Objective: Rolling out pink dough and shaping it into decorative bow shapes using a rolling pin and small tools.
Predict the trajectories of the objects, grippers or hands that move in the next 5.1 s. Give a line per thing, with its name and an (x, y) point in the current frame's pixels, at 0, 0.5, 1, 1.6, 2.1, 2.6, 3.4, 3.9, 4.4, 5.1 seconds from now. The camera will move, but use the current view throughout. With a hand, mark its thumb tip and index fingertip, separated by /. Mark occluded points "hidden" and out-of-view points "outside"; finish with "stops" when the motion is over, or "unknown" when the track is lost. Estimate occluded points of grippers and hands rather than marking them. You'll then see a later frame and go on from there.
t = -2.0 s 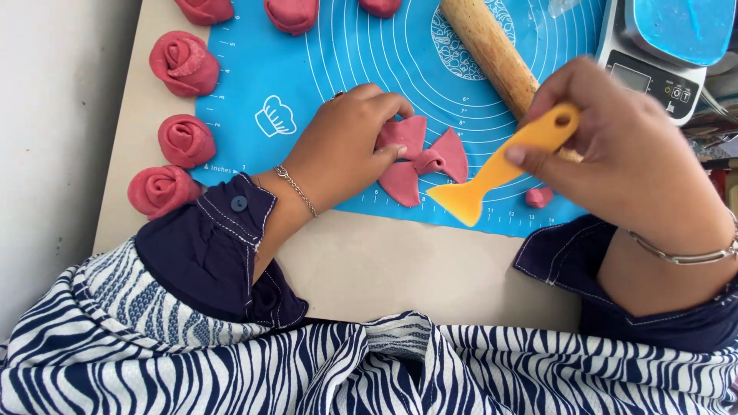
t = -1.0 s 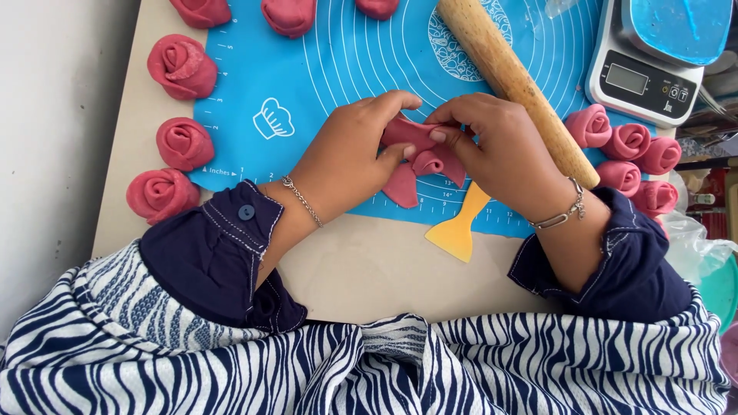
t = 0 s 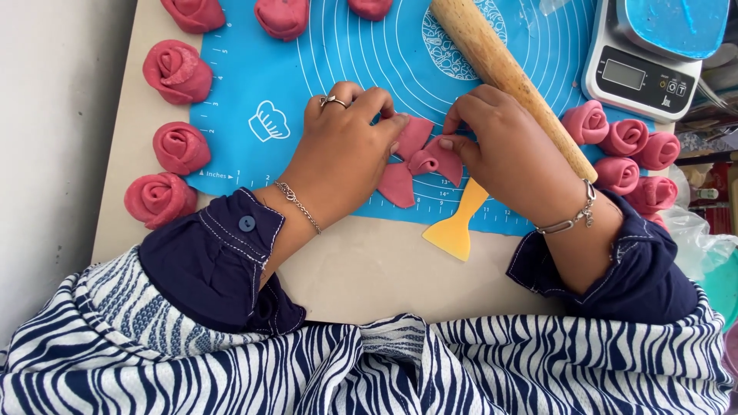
thin metal rod: hidden hidden hidden hidden (526, 96) (488, 65) (449, 137) (437, 145) stops
left hand: (391, 139)/(399, 131) (396, 140)/(411, 112) (395, 139)/(408, 106) (395, 141)/(407, 106) (393, 140)/(399, 107) (372, 87)/(398, 46) (374, 152)/(386, 160) (360, 156)/(377, 167) (363, 165)/(380, 177) (396, 190)/(404, 160)
right hand: (446, 136)/(452, 137) (478, 128)/(472, 116) (608, 122)/(597, 128) (578, 113)/(559, 113) (551, 101)/(546, 109) (523, 87)/(510, 75) (431, 143)/(431, 138) (441, 143)/(445, 142) (446, 138)/(440, 145) (457, 166)/(439, 145)

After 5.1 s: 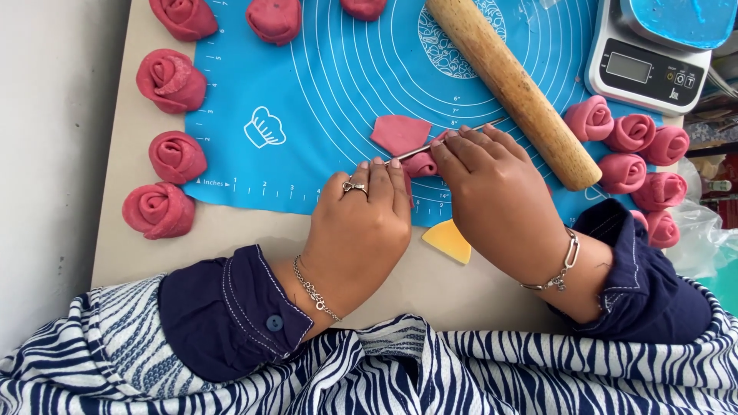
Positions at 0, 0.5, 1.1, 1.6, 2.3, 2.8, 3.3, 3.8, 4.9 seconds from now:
thin metal rod: (427, 148) (426, 141) (426, 135) (422, 137) (422, 126) (425, 122) (423, 118) (415, 105) (421, 140)
left hand: (390, 193)/(398, 162) (387, 199)/(393, 161) (413, 212)/(385, 146) (411, 212)/(394, 154) (414, 207)/(382, 145) (425, 200)/(375, 137) (428, 207)/(374, 143) (424, 185)/(363, 119) (401, 168)/(368, 162)
right hand: (453, 167)/(434, 146) (462, 178)/(432, 135) (478, 173)/(434, 136) (474, 177)/(433, 134) (465, 168)/(428, 116) (470, 156)/(429, 119) (462, 163)/(430, 116) (433, 147)/(420, 91) (453, 128)/(440, 131)

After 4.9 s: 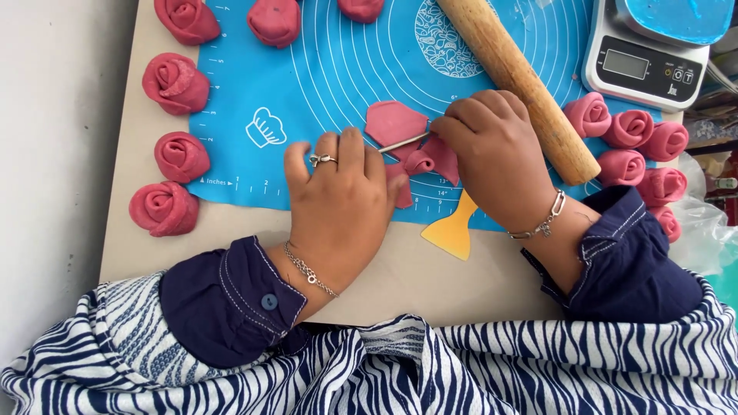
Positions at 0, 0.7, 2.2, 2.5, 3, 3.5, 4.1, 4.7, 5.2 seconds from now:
thin metal rod: (417, 138) (418, 148) (416, 149) (415, 140) (411, 138) (414, 141) (411, 130) (405, 118) (412, 127)
left hand: (398, 165)/(366, 160) (372, 172)/(381, 162) (431, 222)/(394, 172) (435, 225)/(387, 156) (436, 223)/(379, 150) (441, 225)/(383, 168) (443, 222)/(375, 150) (434, 210)/(364, 133) (435, 219)/(377, 147)
right hand: (448, 126)/(436, 129) (468, 162)/(437, 149) (459, 177)/(433, 142) (460, 175)/(428, 126) (458, 171)/(423, 122) (463, 182)/(433, 143) (470, 174)/(429, 121) (456, 152)/(414, 98) (469, 157)/(427, 123)

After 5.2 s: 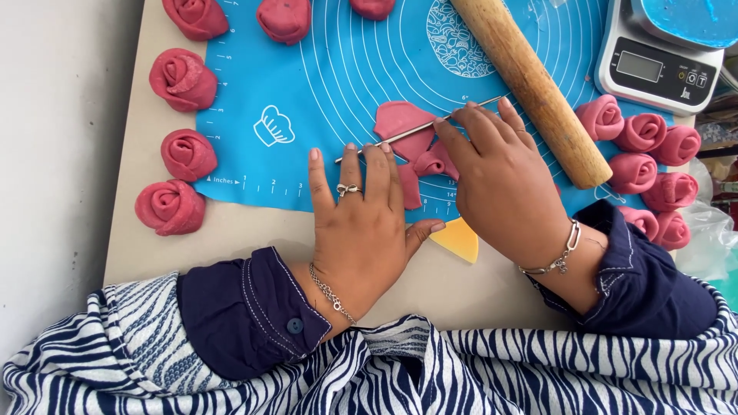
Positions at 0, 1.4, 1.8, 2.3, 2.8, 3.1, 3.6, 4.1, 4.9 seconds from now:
thin metal rod: (422, 128) (402, 94) (412, 101) (418, 115) (424, 186) (411, 185) (417, 179) (424, 185) (413, 185)
left hand: (444, 221)/(386, 148) (432, 174)/(347, 92) (372, 130)/(358, 126) (332, 127)/(352, 127) (362, 147)/(382, 161) (361, 138)/(377, 152) (364, 141)/(386, 147) (391, 161)/(412, 133) (376, 181)/(392, 139)
right hand: (480, 159)/(438, 124) (462, 113)/(406, 66) (447, 85)/(432, 84) (463, 101)/(455, 106) (477, 238)/(461, 214) (459, 230)/(431, 200) (449, 228)/(436, 201) (445, 226)/(431, 192) (448, 225)/(426, 199)

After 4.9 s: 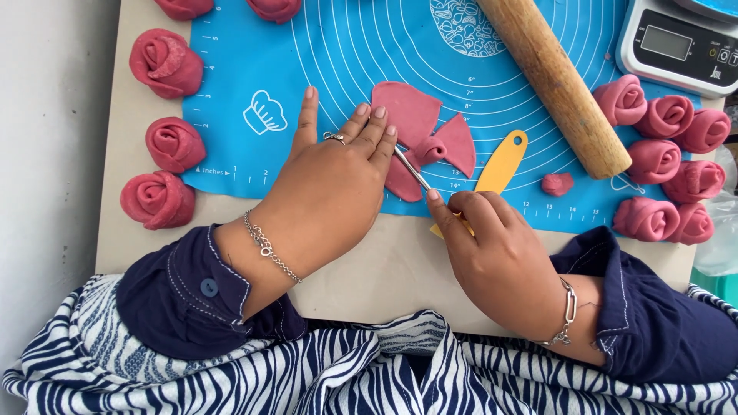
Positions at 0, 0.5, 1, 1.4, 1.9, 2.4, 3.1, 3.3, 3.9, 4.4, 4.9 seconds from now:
thin metal rod: (417, 178) (410, 181) (407, 184) (406, 183) (400, 184) (396, 187) (392, 192) (390, 189) (381, 195) (381, 205) (377, 206)
left hand: (378, 173)/(395, 127) (370, 178)/(382, 137) (372, 170)/(376, 142) (373, 171)/(390, 140) (372, 168)/(378, 149) (365, 168)/(370, 154) (369, 168)/(377, 146) (359, 171)/(366, 154) (354, 174)/(358, 178) (360, 169)/(357, 169) (347, 164)/(345, 180)
right hand: (455, 220)/(431, 193) (445, 222)/(425, 196) (450, 225)/(422, 200) (443, 228)/(419, 191) (430, 234)/(410, 201) (424, 237)/(404, 205) (422, 239)/(398, 209) (418, 240)/(402, 204) (414, 246)/(389, 212) (407, 250)/(378, 217) (411, 250)/(384, 221)

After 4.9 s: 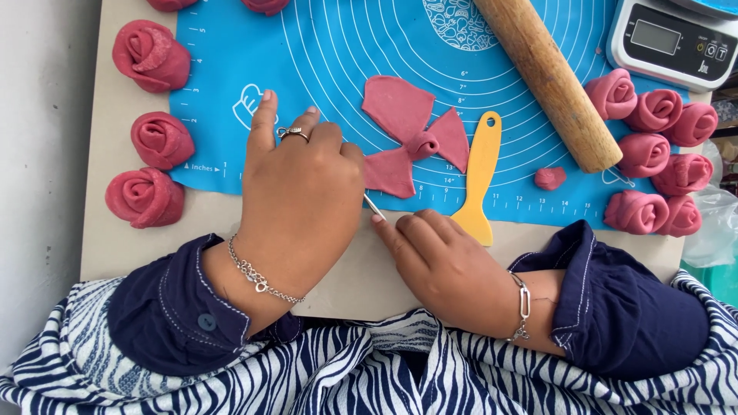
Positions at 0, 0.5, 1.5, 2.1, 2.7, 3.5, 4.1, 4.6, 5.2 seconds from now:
thin metal rod: (369, 202) (396, 151) (600, 57) outside outside (690, 236) (654, 208) (622, 169) (540, 69)
left hand: (338, 159)/(336, 176) (363, 161)/(369, 152) (362, 86)/(315, 34) (479, 189)/(490, 151) (598, 262)/(669, 244) (590, 239)/(633, 208) (588, 252)/(620, 219) (615, 268)/(651, 247) (433, 35)/outside
right hand: (404, 246)/(376, 217) (439, 205)/(416, 170) (656, 158)/(643, 93) outside outside/(724, 253) (680, 229)/(718, 281) (651, 220)/(674, 236) unknown

